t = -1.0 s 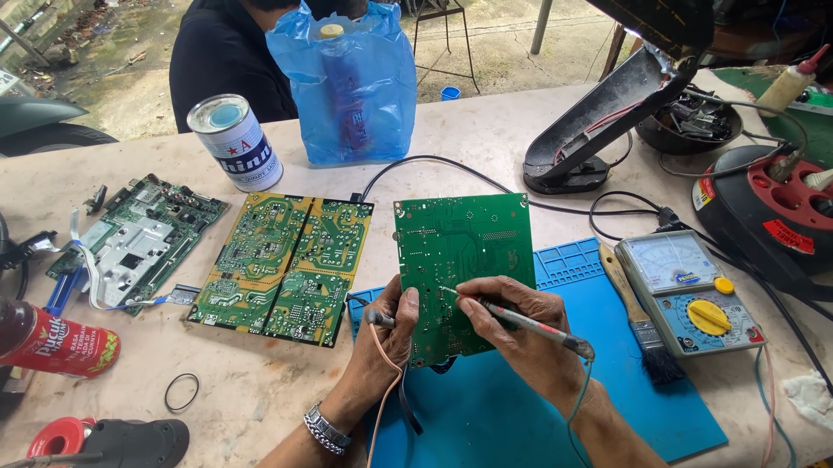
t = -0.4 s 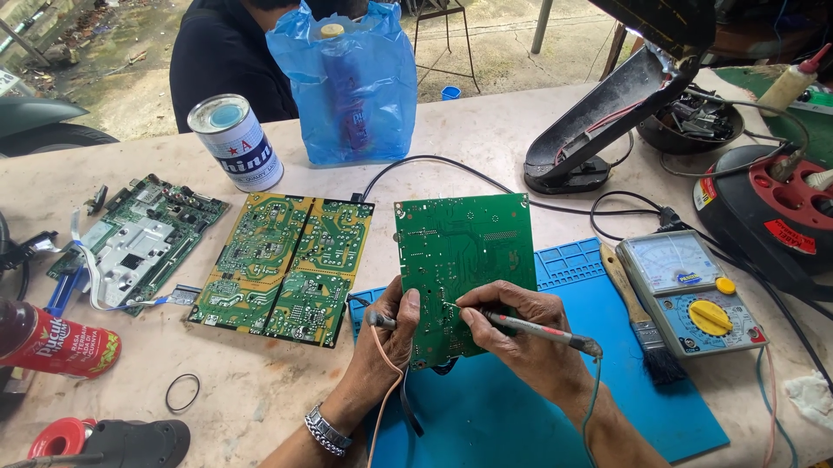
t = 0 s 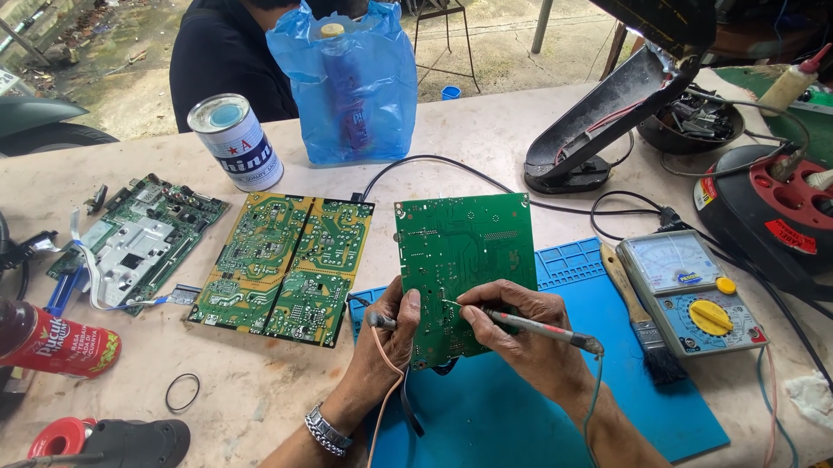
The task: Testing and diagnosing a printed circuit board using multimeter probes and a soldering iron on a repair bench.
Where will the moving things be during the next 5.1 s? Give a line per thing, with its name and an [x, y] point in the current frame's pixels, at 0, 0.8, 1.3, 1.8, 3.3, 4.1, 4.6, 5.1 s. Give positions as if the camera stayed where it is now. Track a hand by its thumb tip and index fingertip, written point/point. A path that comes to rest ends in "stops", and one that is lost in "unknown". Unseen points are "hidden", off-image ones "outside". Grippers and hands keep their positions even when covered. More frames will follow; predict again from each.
green circuit board: [466, 274] [467, 275] [467, 275] [470, 276] [464, 278] [476, 289] stops
left hand: [421, 295]/[428, 306] [420, 298]/[435, 288] [419, 297]/[436, 280] [420, 296]/[438, 282] [417, 291]/[430, 287] [421, 291]/[438, 288] [423, 291]/[441, 272] [424, 292]/[444, 281]
right hand: [465, 315]/[458, 305] [468, 313]/[459, 306] [466, 313]/[458, 303] [467, 315]/[459, 308] [491, 294]/[483, 286] [474, 318]/[470, 294] stops

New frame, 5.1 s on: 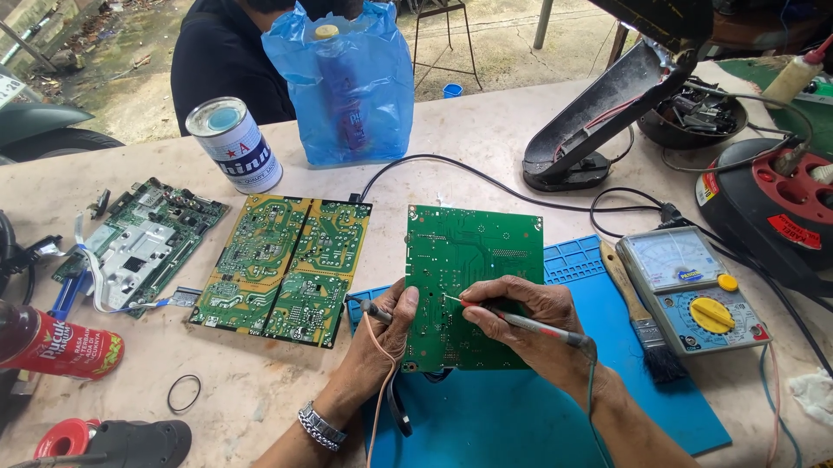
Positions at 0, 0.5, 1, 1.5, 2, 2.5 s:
gray multimeter probe with red tip and green lead: [522, 321] [522, 319] [526, 317] [529, 320] [523, 337] [534, 402]
left hand: [418, 292]/[440, 281] [417, 293]/[437, 289] [419, 295]/[438, 292] [418, 296]/[434, 298] [420, 294]/[434, 295] [416, 295]/[411, 319]
right hand: [470, 315]/[467, 296] [470, 314]/[466, 293] [472, 309]/[465, 295] [472, 309]/[467, 298] [471, 323]/[463, 301] [461, 357]/[447, 346]

